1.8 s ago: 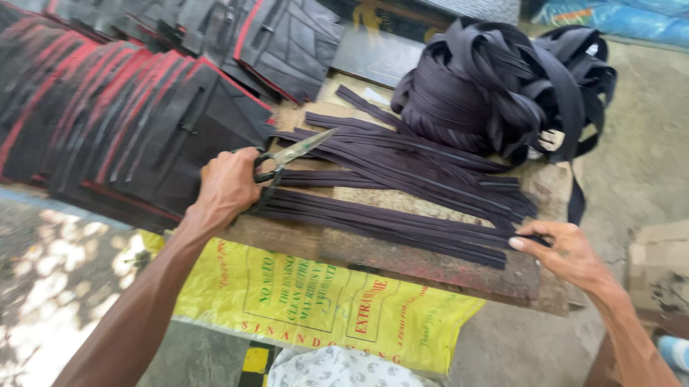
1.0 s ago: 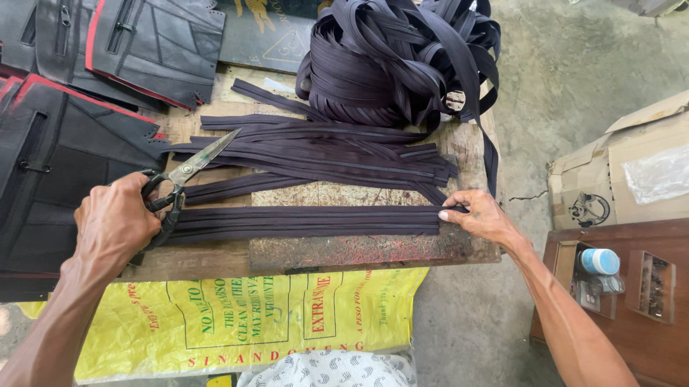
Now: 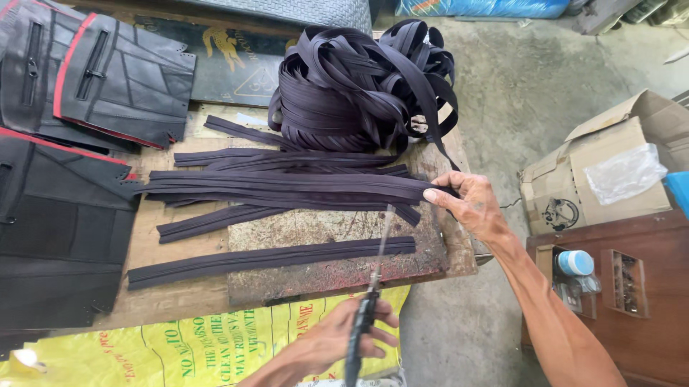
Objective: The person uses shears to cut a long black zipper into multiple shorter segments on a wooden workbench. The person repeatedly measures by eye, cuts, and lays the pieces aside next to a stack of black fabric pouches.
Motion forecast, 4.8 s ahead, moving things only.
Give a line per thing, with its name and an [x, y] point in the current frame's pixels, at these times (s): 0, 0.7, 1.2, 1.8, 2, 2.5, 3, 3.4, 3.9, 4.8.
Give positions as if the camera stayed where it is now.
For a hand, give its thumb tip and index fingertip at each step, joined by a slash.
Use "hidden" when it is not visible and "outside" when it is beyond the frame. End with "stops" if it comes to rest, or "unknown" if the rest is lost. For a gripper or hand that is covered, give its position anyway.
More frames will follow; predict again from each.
black-handled shears: [372, 288] [404, 250] [375, 216] [206, 176] [100, 175] [131, 207] [151, 213] [151, 216] [153, 215] [350, 292]
long black zipper tape: [296, 185] [296, 185] [446, 200] [363, 207] [339, 198] [318, 232] [308, 235] [296, 242] [290, 240] [297, 188]
left hand: [378, 351]/[390, 308] [409, 299]/[415, 272] [390, 259]/[381, 249] [244, 216]/[226, 207] [154, 206]/[132, 199] [135, 235]/[120, 226] [128, 246]/[124, 225] [130, 244]/[127, 232] [139, 249]/[126, 233] [347, 361]/[370, 311]
right hand: [428, 195]/[429, 192] [426, 197]/[426, 195] [434, 212]/[434, 193] [488, 205]/[495, 207] [519, 193]/[516, 183] [454, 218]/[457, 216] [440, 220]/[446, 219] [429, 229]/[428, 223] [421, 231]/[426, 224] [432, 202]/[433, 197]

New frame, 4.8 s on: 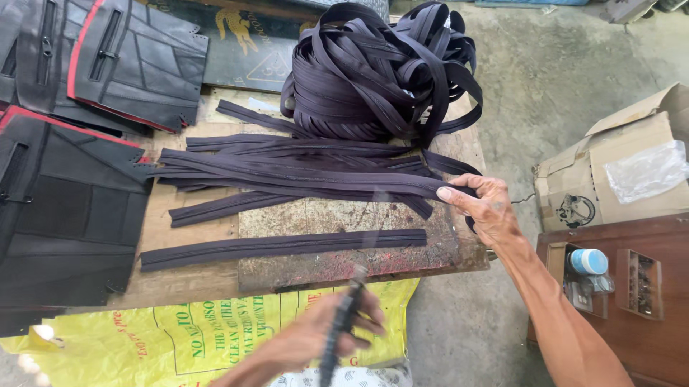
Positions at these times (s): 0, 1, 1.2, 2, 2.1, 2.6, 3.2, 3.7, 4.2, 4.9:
black-handled shears: [357, 282] [409, 255] [401, 228] [153, 166] [150, 176] [162, 194] [165, 200] [164, 202] [144, 188] [392, 279]
long black zipper tape: [307, 176] [304, 177] [453, 204] [336, 212] [330, 217] [316, 219] [307, 224] [293, 227] [289, 218] [299, 168]
left hand: [353, 350]/[377, 302] [421, 296]/[418, 285] [412, 271]/[402, 260] [175, 204]/[152, 196] [158, 213]/[139, 202] [147, 214]/[134, 209] [141, 222]/[133, 216] [136, 235]/[135, 216] [129, 210]/[121, 193] [394, 330]/[406, 294]
right hand: [444, 195]/[446, 190] [441, 201]/[441, 195] [436, 215]/[437, 207] [474, 214]/[480, 209] [468, 216]/[472, 213] [440, 210]/[440, 206] [434, 215]/[436, 209] [430, 222]/[433, 219] [432, 213]/[434, 209] [436, 192]/[434, 188]

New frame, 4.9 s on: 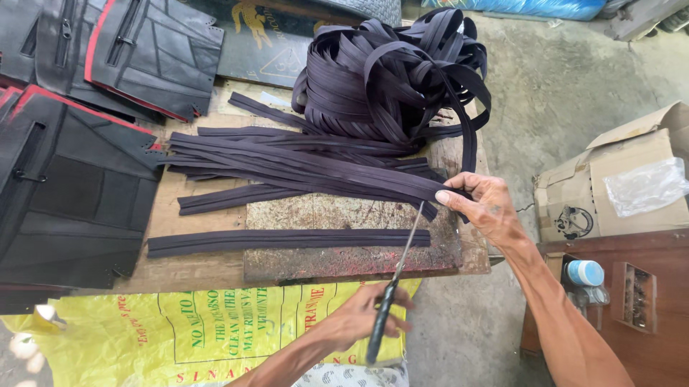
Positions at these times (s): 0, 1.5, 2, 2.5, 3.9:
black-handled shears: [394, 282] [333, 155] [150, 161] [169, 184] [161, 183]
long black zipper tape: [307, 168] [412, 199] [340, 206] [322, 218] [296, 222]
left hand: [394, 332]/[406, 297] [350, 197]/[336, 189] [160, 203]/[144, 192] [147, 211]/[139, 204] [139, 212]/[127, 196]
right hand: [441, 198]/[439, 194] [470, 216]/[470, 207] [483, 210]/[488, 210] [449, 213]/[451, 212] [432, 220]/[433, 218]

